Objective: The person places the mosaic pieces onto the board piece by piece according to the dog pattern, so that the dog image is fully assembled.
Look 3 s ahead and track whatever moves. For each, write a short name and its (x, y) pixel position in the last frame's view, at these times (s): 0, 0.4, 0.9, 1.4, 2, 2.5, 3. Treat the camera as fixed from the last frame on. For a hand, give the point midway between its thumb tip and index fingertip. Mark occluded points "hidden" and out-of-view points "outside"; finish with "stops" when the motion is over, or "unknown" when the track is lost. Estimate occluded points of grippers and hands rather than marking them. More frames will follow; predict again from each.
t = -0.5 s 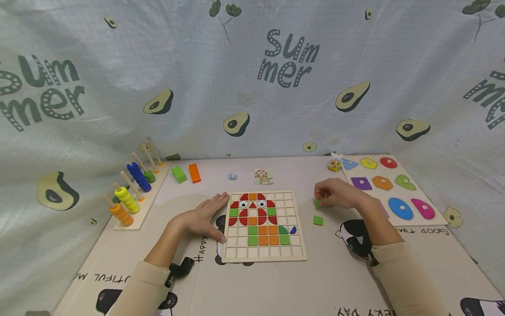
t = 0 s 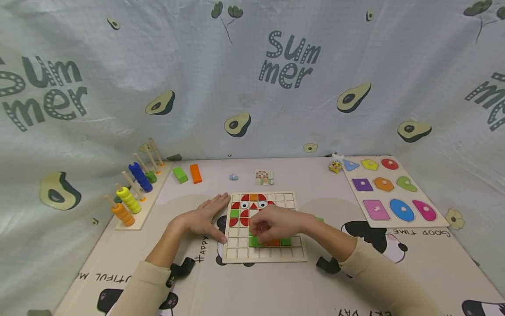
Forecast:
green square mosaic tile: (284, 228) (253, 251) stops
green square mosaic tile: (320, 220) (320, 220) (320, 220) (320, 220) (315, 216) (311, 214) (283, 230)
right hand: (254, 239) (247, 250) (249, 247) (292, 206) (311, 219) (307, 213) (280, 230)

